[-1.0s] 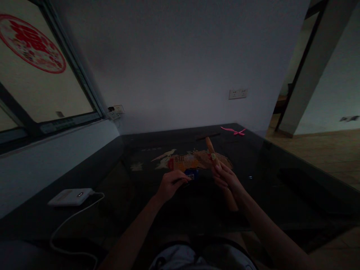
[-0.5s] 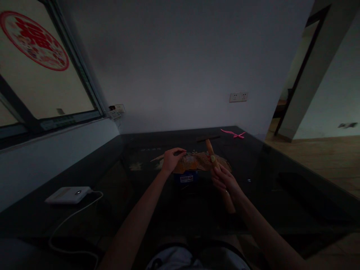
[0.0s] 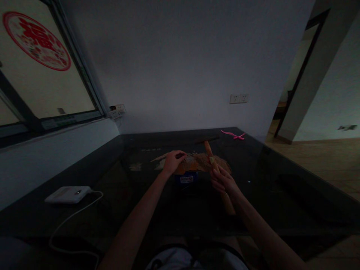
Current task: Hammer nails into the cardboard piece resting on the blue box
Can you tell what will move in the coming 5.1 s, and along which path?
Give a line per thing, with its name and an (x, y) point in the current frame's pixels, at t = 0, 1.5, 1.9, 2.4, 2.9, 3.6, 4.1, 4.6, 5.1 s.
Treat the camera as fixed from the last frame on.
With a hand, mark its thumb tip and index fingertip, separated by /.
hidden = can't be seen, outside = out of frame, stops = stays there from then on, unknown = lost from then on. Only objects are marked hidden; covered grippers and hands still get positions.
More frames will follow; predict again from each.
wooden-handled hammer: (213, 163) (205, 156) (206, 158) (207, 157) (208, 158) stops
right hand: (213, 170)/(209, 163) (211, 170)/(201, 161) (210, 171)/(200, 163) (211, 172)/(202, 163) (213, 173)/(203, 164) (216, 175)/(207, 163) (215, 174)/(206, 162) (210, 173)/(202, 166) (213, 175)/(204, 165)

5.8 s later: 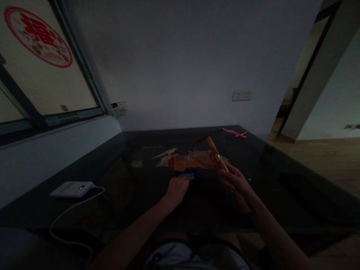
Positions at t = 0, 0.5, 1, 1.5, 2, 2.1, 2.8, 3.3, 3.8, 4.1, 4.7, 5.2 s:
wooden-handled hammer: (219, 160) (220, 160) (220, 161) (219, 161) (215, 157) (215, 155) (210, 155) (210, 158) (210, 157) (210, 157) (211, 156) (221, 159)
small metal nail: hidden (188, 184) (188, 150) (188, 155) (188, 156) (188, 156) (188, 156) (188, 157) (188, 157) (187, 158) (188, 156) hidden
left hand: (187, 185)/(189, 185) (184, 188)/(189, 186) (188, 149)/(188, 148) (189, 154)/(188, 154) (189, 157)/(189, 156) (188, 157)/(188, 156) (189, 158)/(188, 156) (188, 158)/(188, 157) (188, 159)/(188, 157) (189, 159)/(188, 157) (189, 158)/(188, 157) (193, 183)/(195, 180)
right hand: (221, 170)/(215, 163) (220, 170)/(215, 161) (221, 170)/(216, 163) (220, 170)/(216, 163) (214, 167)/(210, 158) (213, 165)/(207, 156) (215, 168)/(206, 161) (215, 171)/(208, 164) (215, 169)/(207, 163) (215, 170)/(206, 164) (215, 171)/(207, 162) (224, 172)/(218, 161)

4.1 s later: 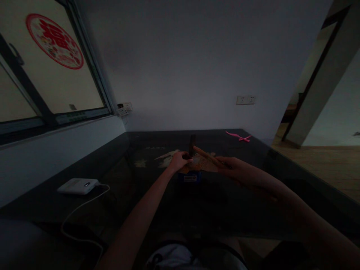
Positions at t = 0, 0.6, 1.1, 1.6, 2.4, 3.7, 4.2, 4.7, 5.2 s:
wooden-handled hammer: (214, 160) (215, 159) (225, 162) (229, 163) (226, 166) (215, 160) (217, 161) (226, 162) (230, 171)
left hand: (192, 161)/(191, 159) (192, 160)/(191, 158) (196, 185)/(199, 182) (194, 195)/(195, 194) (194, 155)/(194, 155) (194, 160)/(193, 158) (194, 160)/(194, 158) (183, 162)/(183, 154) (179, 159)/(181, 158)
right hand: (219, 173)/(210, 166) (219, 173)/(211, 165) (227, 175)/(221, 164) (229, 176)/(224, 165) (226, 177)/(221, 167) (220, 174)/(212, 166) (221, 174)/(213, 166) (230, 176)/(221, 162) (235, 186)/(229, 173)

